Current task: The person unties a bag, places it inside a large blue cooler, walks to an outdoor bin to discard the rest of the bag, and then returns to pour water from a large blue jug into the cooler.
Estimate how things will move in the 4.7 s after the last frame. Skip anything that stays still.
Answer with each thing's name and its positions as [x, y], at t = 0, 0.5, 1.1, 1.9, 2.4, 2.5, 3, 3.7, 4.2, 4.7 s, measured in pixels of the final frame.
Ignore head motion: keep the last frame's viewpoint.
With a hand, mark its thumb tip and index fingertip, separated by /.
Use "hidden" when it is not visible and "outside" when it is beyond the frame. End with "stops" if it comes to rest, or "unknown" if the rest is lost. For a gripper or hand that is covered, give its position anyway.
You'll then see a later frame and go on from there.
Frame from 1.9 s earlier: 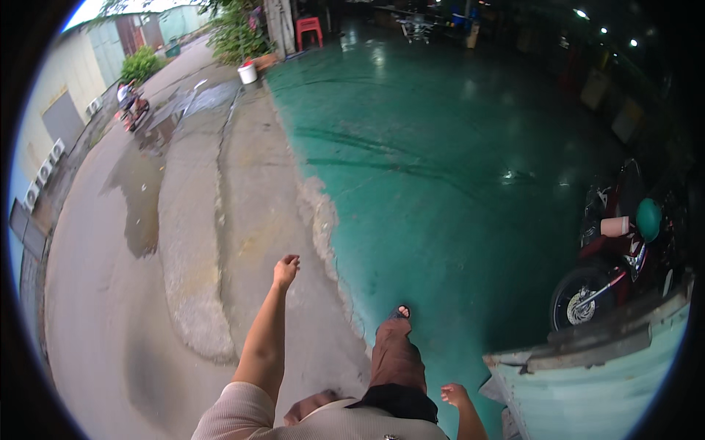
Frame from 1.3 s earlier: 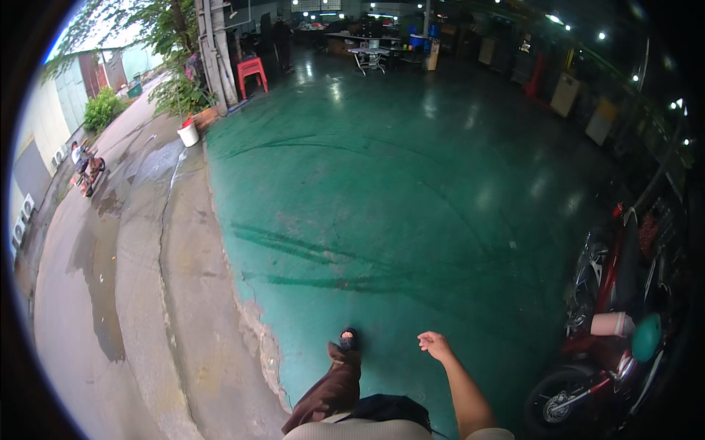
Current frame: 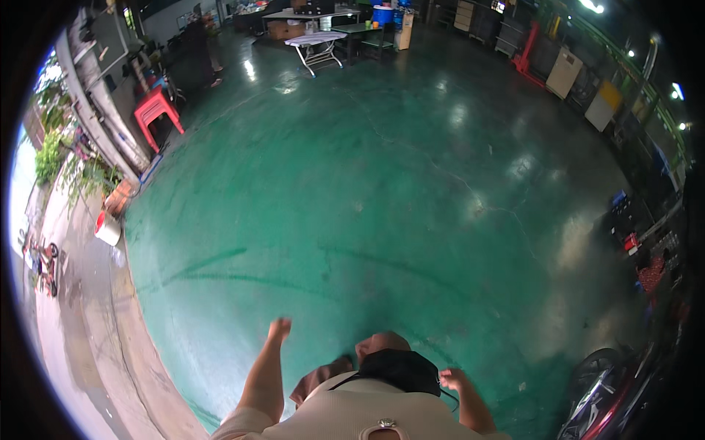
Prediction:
left hand: [289, 320]/[285, 322] [295, 254]/[297, 258] [338, 106]/[337, 106] [364, 88]/[360, 90] [406, 36]/[407, 37] [404, 36]/[405, 37] [405, 15]/[406, 15] [371, 2]/[369, 3] outside [376, 8]/[373, 6]
right hand: [439, 377]/[438, 378] [441, 226]/[441, 226] [440, 176]/[440, 179] [439, 95]/[437, 96] [444, 75]/[443, 75] [440, 58]/[438, 58] [433, 52]/[433, 54] [394, 13]/[393, 12] [376, 5]/[375, 6] [367, 12]/[367, 14]

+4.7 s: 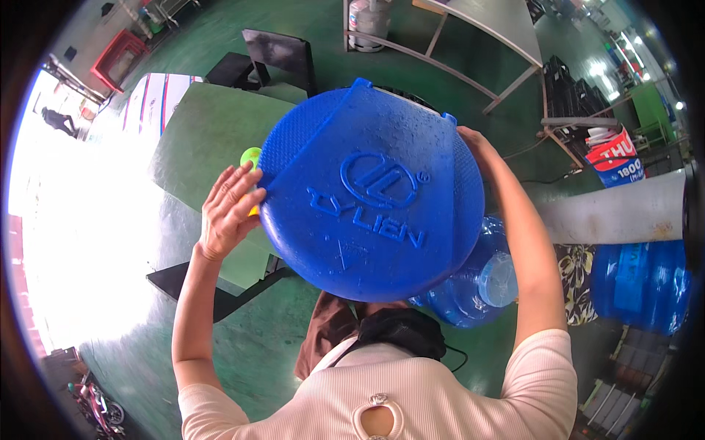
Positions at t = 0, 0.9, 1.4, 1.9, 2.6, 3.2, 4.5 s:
large blue cooler with hinged lid: [370, 196] [381, 185] [377, 225] [298, 352] [338, 314] [374, 301] [386, 294]
left hand: [268, 222]/[264, 188] [313, 118]/[318, 91] [121, 312]/[79, 274] [204, 425]/[183, 409] [348, 357]/[346, 354] [364, 363]/[365, 354] [315, 391]/[316, 388]
right hand: [451, 126]/[445, 136] [467, 180]/[478, 167] [598, 287]/[642, 252] [346, 413]/[330, 418] [330, 336]/[331, 338] [370, 331]/[376, 332] [398, 307]/[404, 296]

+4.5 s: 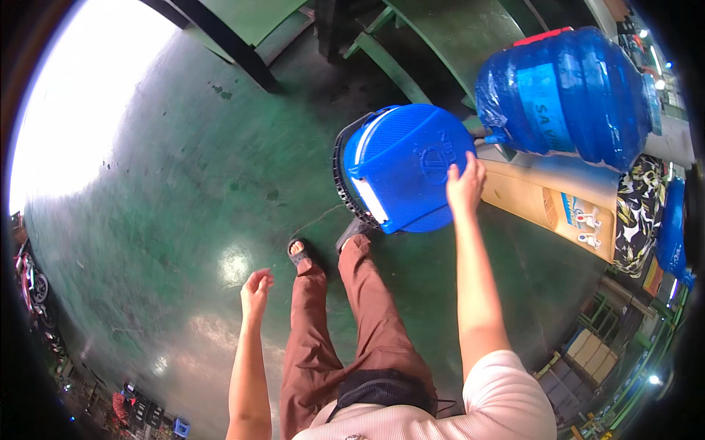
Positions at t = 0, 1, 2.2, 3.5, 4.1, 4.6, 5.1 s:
large blue cooler with hinged lid: [405, 168] [418, 171] [409, 168] [444, 159] [455, 154] [520, 177] [520, 177]
left hand: [265, 277]/[269, 272] [309, 256]/[314, 246] [372, 274]/[318, 243] [421, 259]/[364, 226] [433, 252]/[365, 216] unknown
right hand: [455, 167]/[471, 154] [481, 208]/[495, 200] [449, 179]/[460, 167] [487, 137]/[484, 142] [485, 135]/[482, 145] [479, 137]/[476, 144] [478, 135]/[477, 141]

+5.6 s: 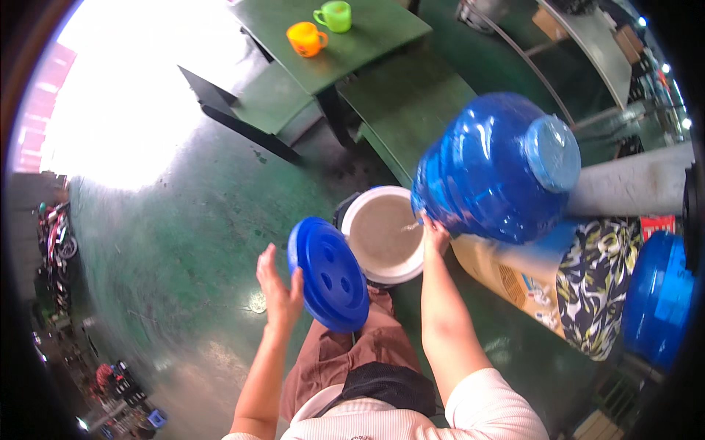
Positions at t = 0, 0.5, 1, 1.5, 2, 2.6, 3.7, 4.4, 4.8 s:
left hand: [299, 270]/[273, 246] [321, 285]/[305, 265] [322, 285]/[310, 268] [321, 286]/[315, 273] [320, 285]/[317, 275] [321, 286]/[317, 275] [313, 284]/[310, 264] [337, 278]/[339, 268] [337, 277]/[340, 271]
right hand: [424, 215]/[431, 219] [427, 211]/[433, 216] [426, 212]/[433, 217] [427, 213]/[432, 218] [428, 214]/[434, 218] [427, 215]/[431, 220] [419, 219]/[426, 224] [438, 220]/[441, 221] [441, 214]/[444, 216]

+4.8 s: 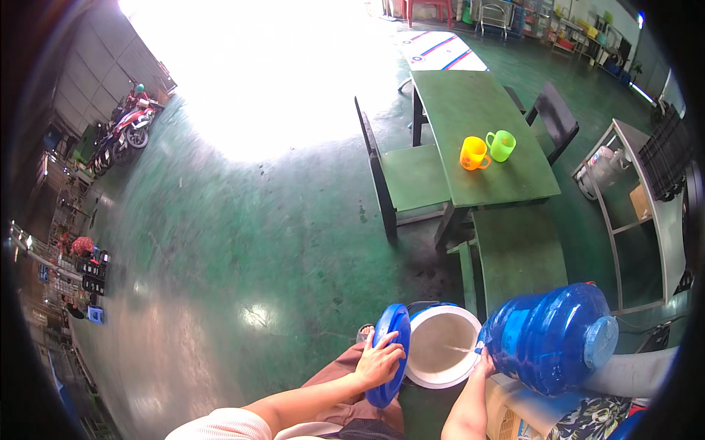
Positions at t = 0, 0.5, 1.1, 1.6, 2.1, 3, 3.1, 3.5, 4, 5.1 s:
large blue cooler with hinged lid: [442, 345] [441, 347] [441, 348] [441, 349] [441, 350] [441, 349] [441, 349] [440, 350] [436, 349] [414, 357]

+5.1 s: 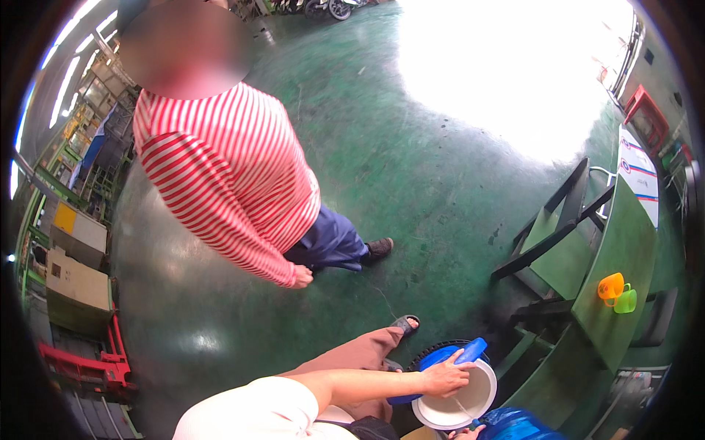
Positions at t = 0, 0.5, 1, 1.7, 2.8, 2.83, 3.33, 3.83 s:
large blue cooler with hinged lid: [453, 390] [458, 393] [465, 399] [474, 402] [467, 397] [467, 397] [466, 397] [475, 397]
left hand: [457, 389]/[458, 385] [454, 385]/[455, 382] [449, 381]/[451, 379] [445, 381]/[448, 380] stops

